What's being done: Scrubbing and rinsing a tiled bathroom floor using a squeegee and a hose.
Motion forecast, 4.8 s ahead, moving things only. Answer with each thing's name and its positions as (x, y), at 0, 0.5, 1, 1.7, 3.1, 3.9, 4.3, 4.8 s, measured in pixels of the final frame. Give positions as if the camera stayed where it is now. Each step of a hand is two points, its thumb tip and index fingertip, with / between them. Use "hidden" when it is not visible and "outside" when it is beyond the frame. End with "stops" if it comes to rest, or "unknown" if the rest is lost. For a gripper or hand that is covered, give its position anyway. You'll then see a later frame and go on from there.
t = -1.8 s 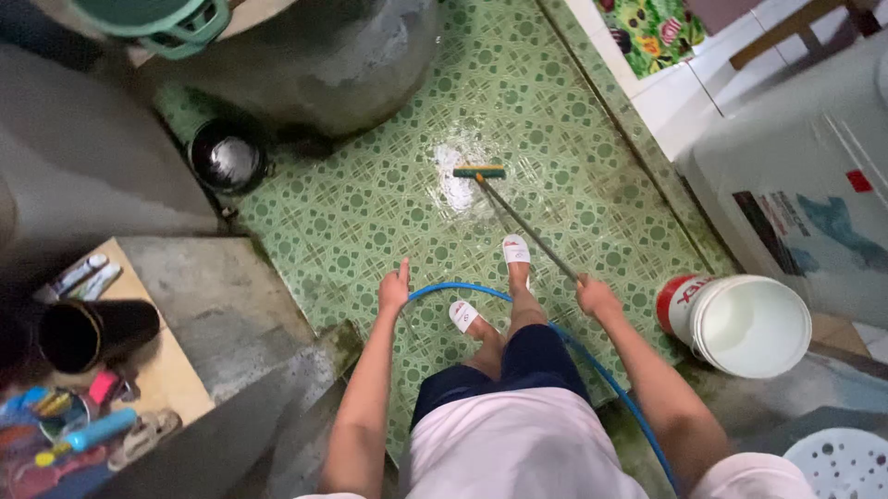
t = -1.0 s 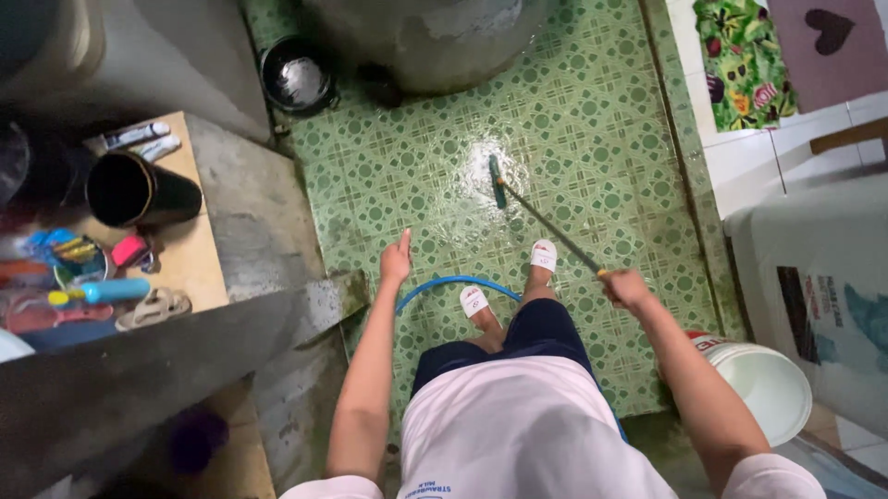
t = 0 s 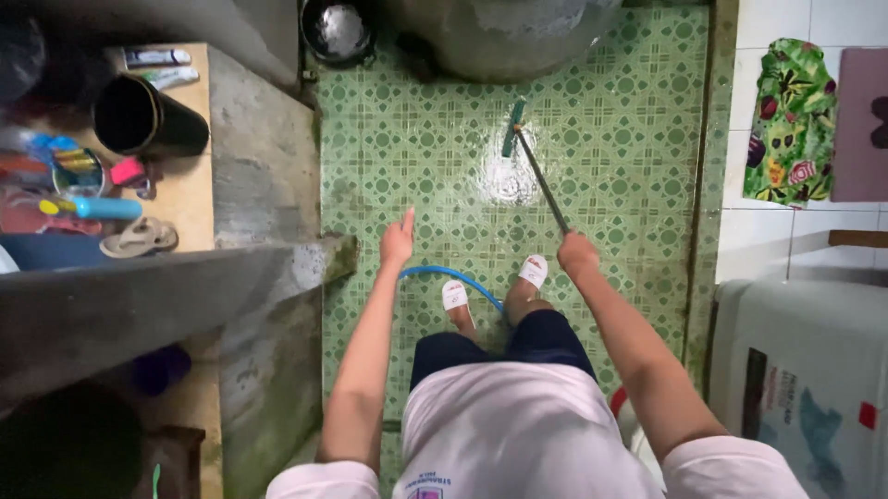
long-handled green squeegee: (540, 176) (566, 198) (517, 224) (603, 207) (587, 198) (469, 209) (387, 225) (375, 207)
blue water hose: (457, 274) (480, 264) (471, 277) (463, 261) (482, 258) (400, 301) (372, 309) (357, 304)
left hand: (412, 210)/(410, 238) (447, 193)/(439, 215) (424, 221)/(421, 240) (447, 216)/(436, 239) (468, 199)/(453, 213) (307, 265)/(328, 285) (275, 297)/(301, 316) (279, 285)/(302, 300)
right hand: (568, 240)/(572, 240) (635, 245)/(635, 245) (587, 255)/(591, 256) (681, 270)/(682, 263) (616, 275)/(619, 277) (523, 255)/(530, 257) (450, 254)/(455, 254) (453, 215)/(455, 210)

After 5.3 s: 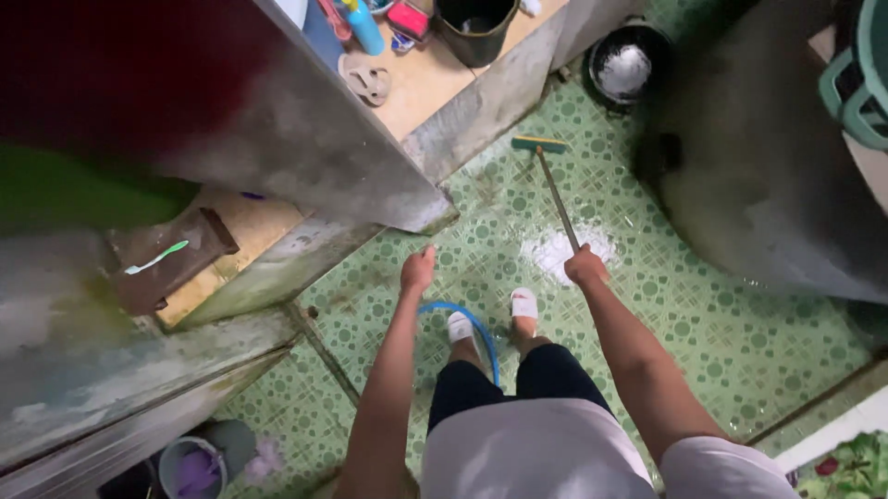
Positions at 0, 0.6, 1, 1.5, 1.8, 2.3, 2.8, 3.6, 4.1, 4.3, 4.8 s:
long-handled green squeegee: (556, 198) (529, 203) (504, 237) (502, 245) (492, 226) (511, 283) (515, 202) (520, 239) (495, 241) (507, 275) (497, 230)
blue water hose: (473, 319) (454, 311) (436, 308) (429, 312) (436, 315) (435, 318) (440, 321) (444, 314) (448, 317) stops
left hand: (432, 246)/(431, 263) (404, 257)/(408, 273) (388, 263)/(391, 285) (380, 271)/(387, 291) (383, 278)/(390, 299) (383, 271)/(388, 292) (390, 271)/(392, 287) (400, 264)/(401, 282) stops
right hand: (576, 254)/(584, 249) (534, 251)/(529, 254) (525, 313)/(527, 311) (529, 315)/(537, 332) (507, 288)/(511, 295) (549, 355)/(558, 368) (519, 257)/(529, 250) (546, 314)/(551, 308) (511, 314)/(518, 301) (542, 351)/(543, 343) (526, 301)/(529, 292)

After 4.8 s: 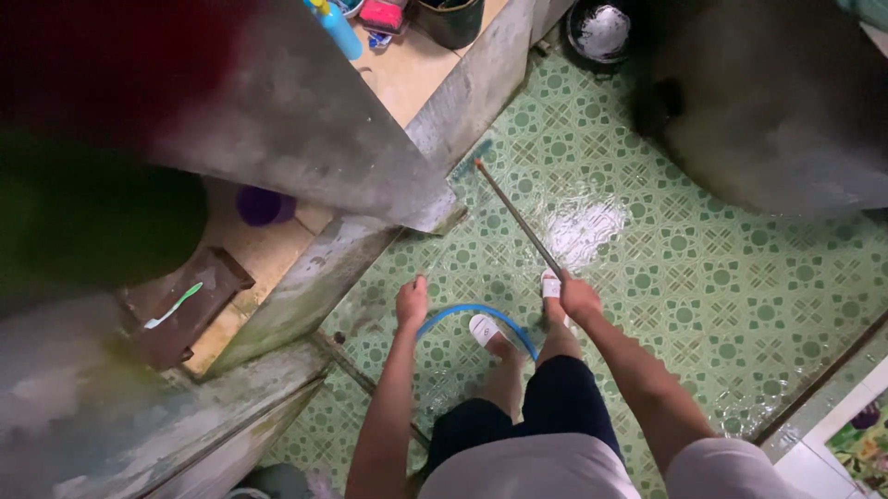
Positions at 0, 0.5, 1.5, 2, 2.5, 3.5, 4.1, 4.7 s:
long-handled green squeegee: (516, 215) (512, 237) (588, 174) (587, 345) (670, 240) (722, 310) (673, 414) (821, 321)
blue water hose: (488, 310) (491, 311) (510, 297) (511, 306) (534, 320) (598, 329) (619, 331) (647, 336)
left hand: (420, 274)/(424, 288) (423, 274)/(428, 290) (447, 252)/(446, 269) (471, 261)/(461, 273) (508, 259)/(498, 271) (623, 251)/(598, 261) (674, 244)/(643, 252) (713, 257)/(675, 260)
right hand: (563, 281)/(563, 272) (554, 307)/(553, 302) (611, 246)/(613, 238) (606, 456)/(616, 436) (658, 307)/(659, 299) (701, 398)/(705, 385) outside (769, 385)/(768, 384)

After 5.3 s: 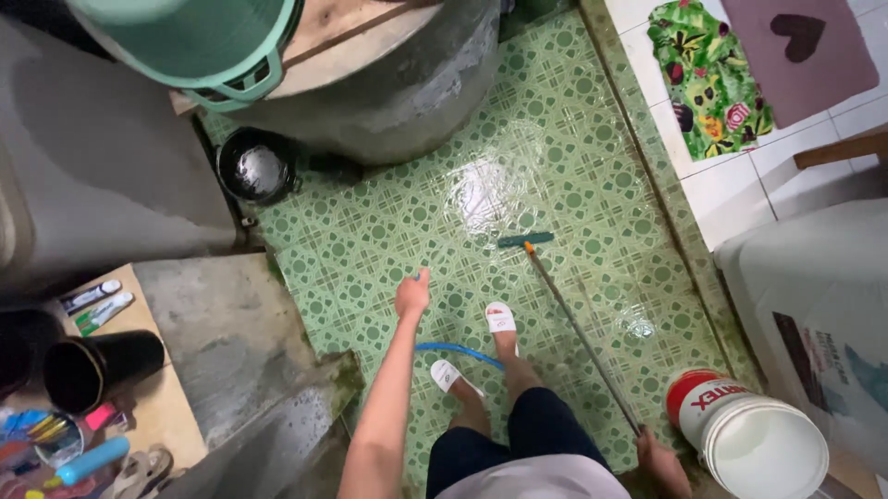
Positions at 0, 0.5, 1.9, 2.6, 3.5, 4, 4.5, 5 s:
long-handled green squeegee: (579, 333) (553, 131) (581, 143) (616, 232) (648, 267) (608, 202) (648, 319) (617, 400)
blue water hose: (462, 349) (472, 343) (493, 335) (501, 350) (497, 346) (516, 363) (562, 427) (556, 458)
left hand: (424, 267)/(418, 284) (439, 256)/(436, 276) (480, 216)/(464, 233) (486, 231)/(474, 250) (495, 229)/(479, 245) (503, 243)/(487, 258) (517, 275)/(494, 283) (494, 323)/(472, 325)
right hand: (635, 432)/(639, 421) (567, 205)/(573, 196) (610, 224)/(609, 211) (665, 331)/(668, 321) (694, 365)/(697, 377) (639, 283)/(635, 280) (667, 421)/(672, 399) outside/(622, 486)

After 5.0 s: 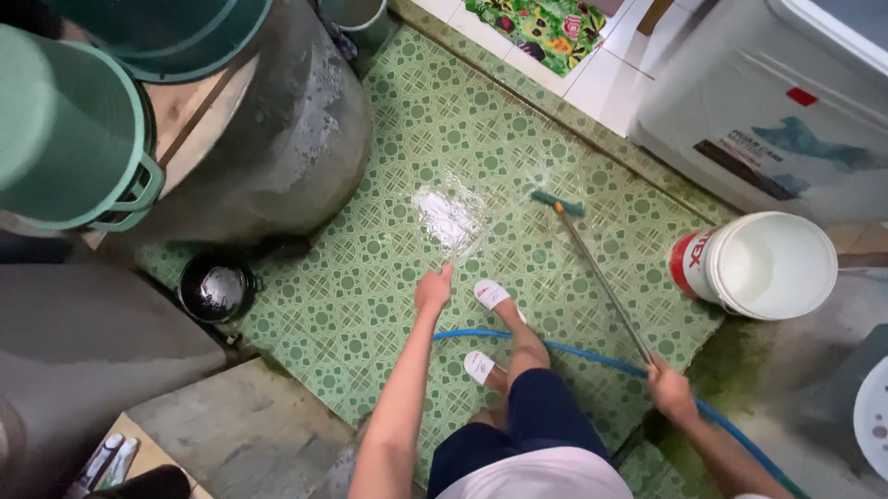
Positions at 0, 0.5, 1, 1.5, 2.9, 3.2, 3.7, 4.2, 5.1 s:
long-handled green squeegee: (601, 277) (572, 264) (609, 344) (625, 346) (681, 321) (675, 322) (669, 332) (669, 331) (674, 341)
blue water hose: (569, 349) (585, 368) (648, 392) (673, 384) (679, 387) (662, 388) (724, 425) (734, 439) (723, 430)
left hand: (449, 265)/(438, 282) (448, 293)/(439, 308) (473, 273)/(464, 291) (512, 257)/(495, 275) (590, 248)/(565, 259) (589, 247)/(562, 259) (604, 254)/(578, 264) (625, 255)/(595, 262) (594, 273)/(568, 277)
right hand: (649, 365)/(652, 348) (604, 338)/(605, 332) (642, 440)/(644, 429) (657, 442)/(658, 435) (688, 394)/(689, 389) (669, 384)/(674, 384) (667, 393)/(673, 385) (665, 395)/(674, 389) (670, 407)/(679, 397)

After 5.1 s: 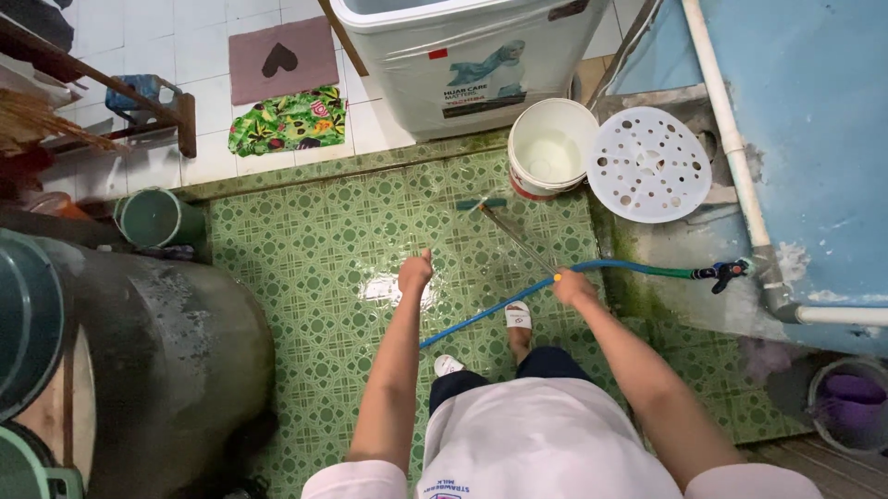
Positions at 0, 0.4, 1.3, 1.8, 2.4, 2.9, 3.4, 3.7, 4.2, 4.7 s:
long-handled green squeegee: (519, 240) (526, 256) (513, 268) (492, 253) (501, 283) (446, 232) (469, 289) (497, 314) (378, 255) (477, 337)
blue water hose: (591, 265) (576, 262) (541, 265) (532, 270) (524, 268) (531, 263) (512, 278) (503, 290) (452, 329) (456, 324)
left hand: (426, 247)/(420, 263) (404, 260)/(402, 276) (378, 296)/(375, 316) (366, 311)/(369, 329) (371, 333)/(377, 349) (365, 356)/(375, 373) (363, 382)/(375, 396) (362, 410)/(374, 422) (362, 447)/(383, 450) (348, 451)/(373, 457)
right hand: (554, 282)/(558, 270) (574, 306)/(577, 313) (564, 334)/(568, 325) (545, 311)/(549, 318) (575, 341)/(566, 321) (505, 273)/(500, 258) (551, 337)/(535, 316) (581, 358)/(570, 339) (423, 282)/(424, 275) (579, 356)/(552, 342)

